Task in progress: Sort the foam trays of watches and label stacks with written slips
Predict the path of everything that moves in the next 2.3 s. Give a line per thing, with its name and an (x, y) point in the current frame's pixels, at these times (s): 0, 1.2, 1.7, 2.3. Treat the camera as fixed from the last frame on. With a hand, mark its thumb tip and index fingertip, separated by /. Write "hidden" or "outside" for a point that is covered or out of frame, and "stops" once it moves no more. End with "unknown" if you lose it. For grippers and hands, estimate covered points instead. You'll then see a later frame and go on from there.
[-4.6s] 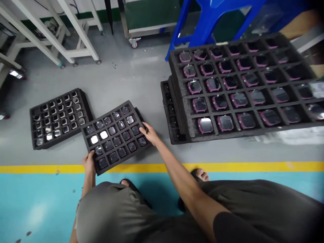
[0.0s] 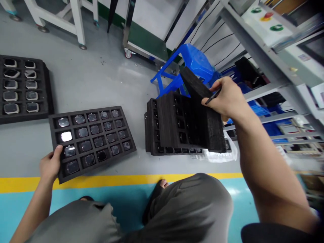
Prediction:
large foam tray of purple watches: (209, 111) (207, 111) (201, 117) (202, 118)
black pen: (213, 96) (211, 97) (184, 103) (178, 104)
right hand: (204, 103)/(212, 91) (204, 102)/(209, 91) (178, 111)/(180, 100) (170, 114)/(172, 106)

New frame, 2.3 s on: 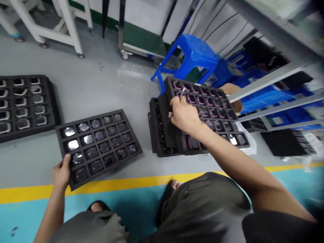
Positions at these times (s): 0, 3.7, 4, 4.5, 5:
small foam tray of dark watches: (99, 147) (89, 144) (56, 122) (195, 84) (220, 95)
large foam tray of purple watches: (207, 113) (199, 127) (199, 127) (199, 127) hidden
black pen: (178, 103) (128, 129) (128, 112) hidden hidden
left hand: (68, 157)/(68, 162) (35, 162)/(54, 155) outside unknown
right hand: (171, 113)/(172, 105) (120, 128)/(123, 126) (113, 107)/(120, 110) (294, 71)/(246, 96) (260, 97)/(241, 109)

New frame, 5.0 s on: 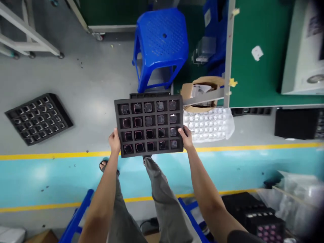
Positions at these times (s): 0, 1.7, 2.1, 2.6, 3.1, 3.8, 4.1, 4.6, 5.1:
left hand: (115, 128)/(120, 135) outside outside outside outside outside outside outside outside

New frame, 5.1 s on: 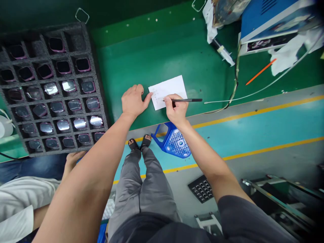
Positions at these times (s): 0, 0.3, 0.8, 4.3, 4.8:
foam tray of silver watches with an empty corner slot: (202, 188) (202, 188) (202, 188) (222, 184) (236, 185)
black pen: (184, 100) (178, 100) (181, 99) (208, 190) (219, 192)
left hand: (152, 93)/(143, 94) (153, 92)/(143, 94) (152, 92)/(143, 94) (237, 179)/(235, 174) (253, 182)/(252, 176)
right hand: (166, 98)/(163, 102) (163, 98)/(161, 102) (165, 98)/(163, 101) (211, 191)/(207, 190) (222, 194)/(220, 194)

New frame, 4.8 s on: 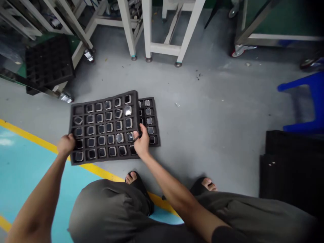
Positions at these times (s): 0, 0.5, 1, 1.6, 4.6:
foam tray of silver watches with an empty corner slot: (105, 128) (43, 185) (115, 128) (126, 125) hidden
black pen: (139, 134) (95, 166) (151, 129) (160, 128) hidden
left hand: (72, 135)/(72, 140) outside (84, 130)/(85, 134) (103, 126)/(100, 131) unknown
right hand: (136, 132)/(140, 125) (88, 164)/(90, 152) (148, 128)/(151, 122) (156, 126)/(158, 123) unknown

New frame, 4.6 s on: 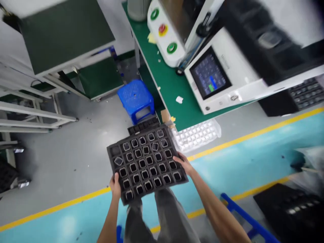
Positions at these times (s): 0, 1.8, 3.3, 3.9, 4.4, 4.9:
foam tray of silver watches with an empty corner slot: (147, 163) (144, 160) (79, 42) (76, 42) stops
black pen: (181, 157) (174, 151) (98, 33) (86, 63) (47, 157) hidden
left hand: (117, 172)/(119, 173) (112, 166)/(116, 167) unknown
right hand: (173, 156)/(172, 152) (166, 150)/(168, 150) (93, 34)/(96, 37) unknown

